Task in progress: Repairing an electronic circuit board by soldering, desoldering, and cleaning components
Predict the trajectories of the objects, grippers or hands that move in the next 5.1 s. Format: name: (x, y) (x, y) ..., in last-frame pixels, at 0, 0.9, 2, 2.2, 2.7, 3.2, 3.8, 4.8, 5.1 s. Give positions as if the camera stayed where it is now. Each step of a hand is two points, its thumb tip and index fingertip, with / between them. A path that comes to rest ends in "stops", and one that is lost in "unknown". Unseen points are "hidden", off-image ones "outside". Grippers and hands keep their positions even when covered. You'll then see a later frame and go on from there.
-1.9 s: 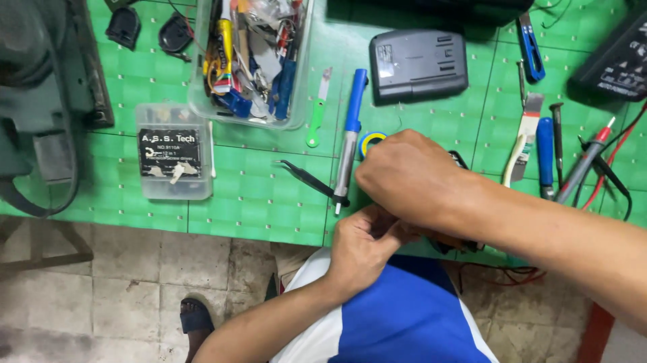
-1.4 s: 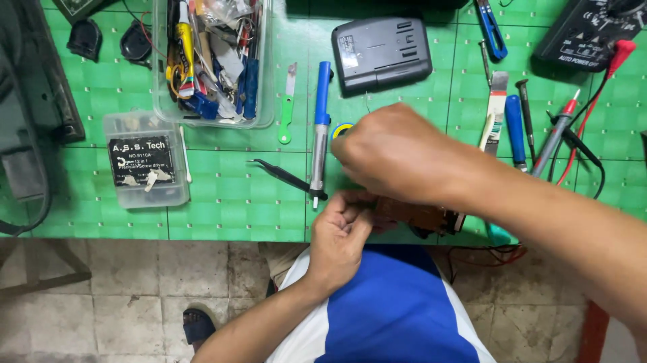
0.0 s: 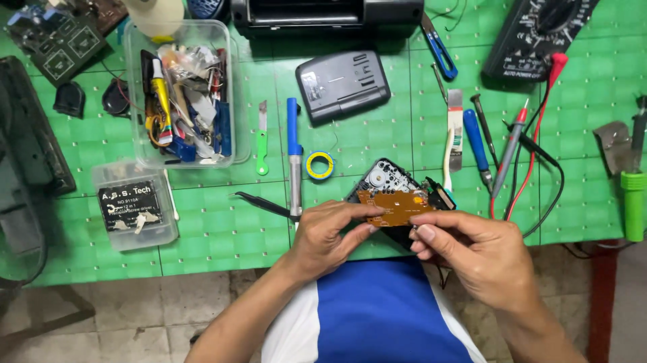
brown circuit board: (396, 208) (393, 197) (395, 179) (382, 195) (389, 195) stops
tiny electronic component: (416, 228) (412, 208) (387, 171) (386, 185) hidden hidden hidden hidden hidden
left hand: (376, 227)/(379, 210) (375, 206)/(378, 192) (379, 184)/(380, 176) (378, 198)/(380, 189) (378, 217)/(381, 205) stops
right hand: (425, 231)/(414, 217) (423, 211)/(418, 199) (390, 170)/(387, 169) (390, 185)/(384, 186) (396, 214)/(392, 214) (395, 225)/(391, 220) (394, 226)/(392, 222) (390, 223)/(391, 223) (391, 224)/(387, 219)

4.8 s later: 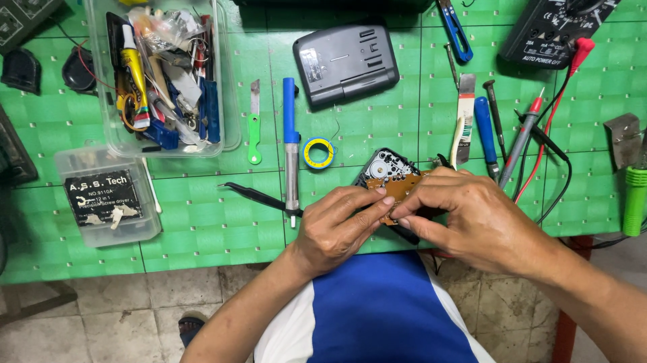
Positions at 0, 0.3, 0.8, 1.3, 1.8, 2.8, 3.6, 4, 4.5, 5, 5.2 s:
brown circuit board: (399, 192) (400, 191) (403, 191) (403, 190) (405, 199) (414, 205) (406, 199) (402, 201) (403, 200) (400, 204) (398, 204)
left hand: (385, 216)/(391, 201) (384, 214)/(389, 200) (385, 216)/(390, 201) (384, 217)/(391, 203) (380, 229)/(362, 214) (408, 251)/(410, 247) (389, 229)/(388, 231) (381, 227)/(382, 230) stops
right hand: (398, 221)/(398, 221) (400, 223)/(395, 218) (400, 225)/(394, 218) (407, 220)/(409, 214) (408, 224)/(409, 216) (421, 255)/(424, 247) (417, 241)/(410, 239) (416, 243)/(405, 238) (412, 243)/(396, 229) stops

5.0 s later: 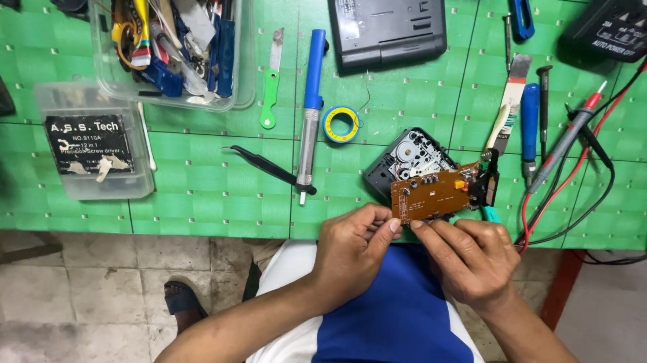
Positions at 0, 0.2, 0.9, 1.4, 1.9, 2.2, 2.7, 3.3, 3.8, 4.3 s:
right hand: (432, 241)/(417, 224) (430, 239)/(416, 222) (425, 235)/(414, 223) (425, 234)/(415, 222) (432, 231)/(413, 222) (423, 244)/(412, 220) (418, 243)/(412, 221) (420, 246)/(411, 226) (421, 249)/(407, 224) (424, 254)/(411, 227)

